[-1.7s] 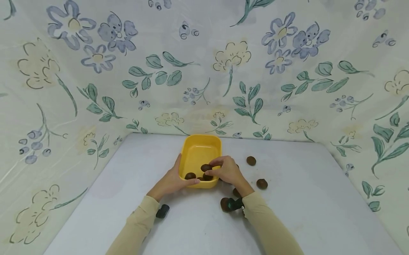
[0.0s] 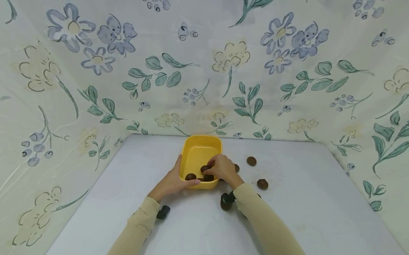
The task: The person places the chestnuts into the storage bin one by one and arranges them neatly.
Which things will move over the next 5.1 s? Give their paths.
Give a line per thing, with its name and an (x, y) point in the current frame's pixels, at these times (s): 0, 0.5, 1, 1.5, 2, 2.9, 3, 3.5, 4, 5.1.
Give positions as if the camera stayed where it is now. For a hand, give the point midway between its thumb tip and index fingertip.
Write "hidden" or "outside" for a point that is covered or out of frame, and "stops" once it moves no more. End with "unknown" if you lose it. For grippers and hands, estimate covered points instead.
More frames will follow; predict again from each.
brown chestnut: (262, 184) (262, 184) (262, 184) (262, 184) (262, 184) (262, 184) (262, 184) (262, 184) (262, 183) (256, 173)
right hand: (196, 169) (196, 169) (198, 164) (215, 155) (236, 159) (251, 178) (251, 180) (251, 184) (251, 184) (244, 173)

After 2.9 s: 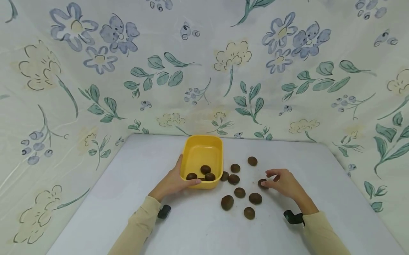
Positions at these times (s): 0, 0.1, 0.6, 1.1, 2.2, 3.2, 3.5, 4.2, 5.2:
brown chestnut: (263, 183) (263, 184) (263, 183) (263, 183) (257, 172) (226, 161) (218, 161) (201, 163) (192, 167)
right hand: (252, 178) (252, 180) (252, 184) (251, 184) (245, 173) (216, 162) (208, 161) (190, 164) (180, 167)

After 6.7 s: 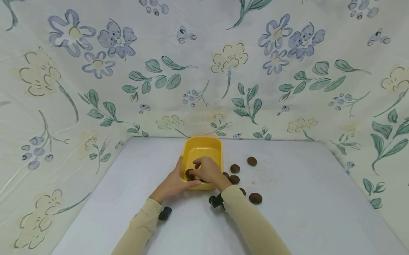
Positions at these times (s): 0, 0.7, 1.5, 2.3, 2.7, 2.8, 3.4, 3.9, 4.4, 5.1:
brown chestnut: (256, 198) (256, 198) (256, 198) (256, 198) (255, 198) (255, 198) (252, 190) (240, 177) (224, 168) (209, 169)
right hand: (182, 167) (218, 155) (242, 177) (246, 198) (245, 198) (244, 198) (241, 191) (230, 179) (215, 170) (200, 169)

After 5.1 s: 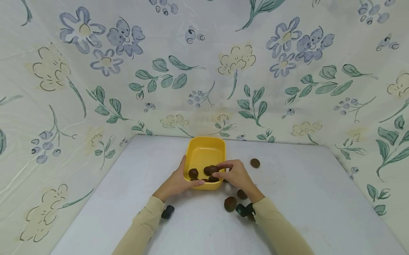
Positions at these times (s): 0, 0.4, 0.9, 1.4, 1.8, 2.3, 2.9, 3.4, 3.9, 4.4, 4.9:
brown chestnut: (255, 163) (255, 163) (255, 163) (255, 163) (255, 163) (255, 163) (255, 163) (255, 163) (255, 162) (254, 162) (248, 158)
right hand: (204, 169) (200, 170) (198, 172) (200, 173) (199, 172) (217, 158) (242, 153) (247, 157) (246, 161) (243, 162) (237, 157)

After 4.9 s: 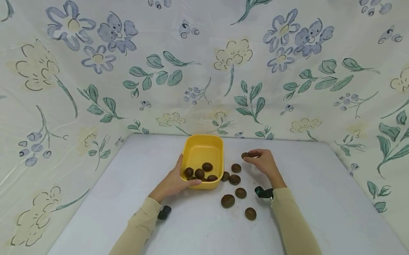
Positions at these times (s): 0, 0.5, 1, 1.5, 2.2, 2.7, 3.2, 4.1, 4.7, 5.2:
brown chestnut: (246, 156) (236, 152) (225, 157) (216, 164) (212, 170) stops
right hand: (235, 155) (226, 152) (215, 157) (205, 164) (201, 170) (199, 171) (199, 171) (201, 166) (226, 153) (229, 159)

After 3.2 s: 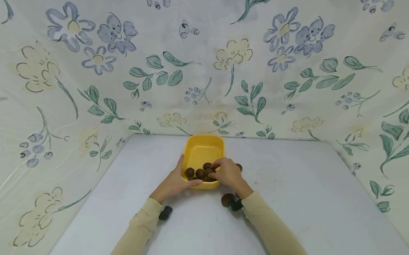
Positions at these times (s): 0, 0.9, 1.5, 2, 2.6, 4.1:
brown chestnut: (238, 168) (238, 168) (238, 168) (238, 168) (237, 168) (234, 161)
right hand: (200, 171) (202, 166) (227, 153) (230, 159) (226, 167) (222, 160)

